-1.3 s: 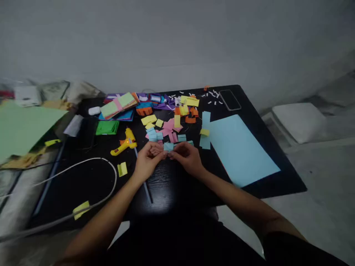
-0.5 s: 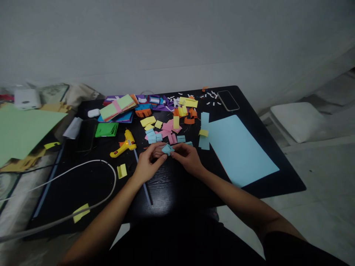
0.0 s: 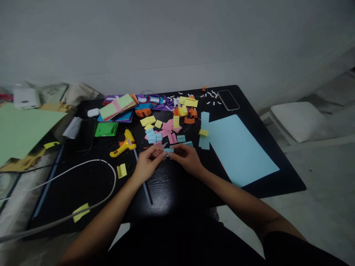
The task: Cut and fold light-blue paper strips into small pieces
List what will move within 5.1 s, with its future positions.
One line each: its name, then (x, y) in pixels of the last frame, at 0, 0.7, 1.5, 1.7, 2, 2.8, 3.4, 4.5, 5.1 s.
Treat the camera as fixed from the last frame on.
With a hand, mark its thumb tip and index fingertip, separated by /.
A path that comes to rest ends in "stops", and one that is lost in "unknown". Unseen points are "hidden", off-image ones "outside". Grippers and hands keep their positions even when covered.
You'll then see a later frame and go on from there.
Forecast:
small light-blue folded paper piece: (169, 151) (175, 147) stops
black-handled scissors: hidden (154, 154) (154, 155) (151, 152) (146, 154) (156, 160) stops
long bluish glue stick: (144, 182) (144, 182) (131, 190) (135, 200) stops
left hand: (167, 154)/(164, 153) (148, 148)/(149, 146) (146, 168)/(142, 167) (144, 167)/(141, 165) (146, 171)/(140, 170) (147, 175)/(143, 177) (148, 177)/(143, 182) stops
right hand: (168, 156)/(170, 150) (173, 147)/(173, 143) (175, 148)/(177, 143) (175, 148)/(177, 143) (175, 148)/(178, 143) (174, 150)/(175, 145) stops

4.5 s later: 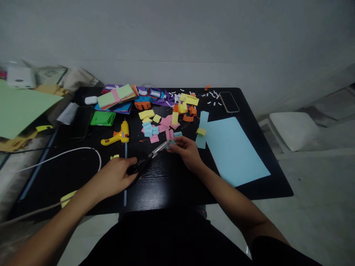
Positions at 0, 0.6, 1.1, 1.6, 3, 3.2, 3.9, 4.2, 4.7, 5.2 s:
black-handled scissors: (151, 155) (151, 155) (151, 155) (133, 139) hidden hidden hidden hidden hidden hidden
left hand: (140, 170)/(135, 175) (140, 170)/(134, 176) (142, 169)/(135, 175) (137, 156)/(128, 165) (165, 145)/(163, 148) (163, 144)/(162, 147) (164, 145)/(160, 144) (164, 146)/(164, 143) (163, 146)/(163, 146) (164, 145)/(161, 145)

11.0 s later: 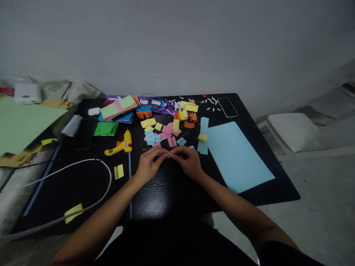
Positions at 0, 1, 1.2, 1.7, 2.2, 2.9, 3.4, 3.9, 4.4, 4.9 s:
left hand: (167, 155)/(169, 154) (168, 154)/(167, 154) (166, 154)/(167, 155) (165, 152)/(167, 152) (167, 152)/(165, 147) (168, 153)/(167, 155) (168, 154)/(167, 158) stops

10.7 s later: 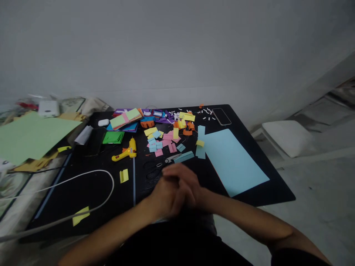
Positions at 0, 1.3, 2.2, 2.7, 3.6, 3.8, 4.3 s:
light-blue paper strip: (184, 157) (172, 156) (171, 155) stops
left hand: (180, 180)/(181, 193) (168, 157)/(168, 150) (171, 162)/(171, 161) (171, 159)/(169, 163) (172, 162)/(167, 167) (174, 165)/(171, 168) (173, 164)/(171, 166)
right hand: (171, 181)/(163, 176) (176, 160)/(175, 159) (175, 154)/(170, 153) (175, 154)/(171, 159) (171, 157)/(171, 156) stops

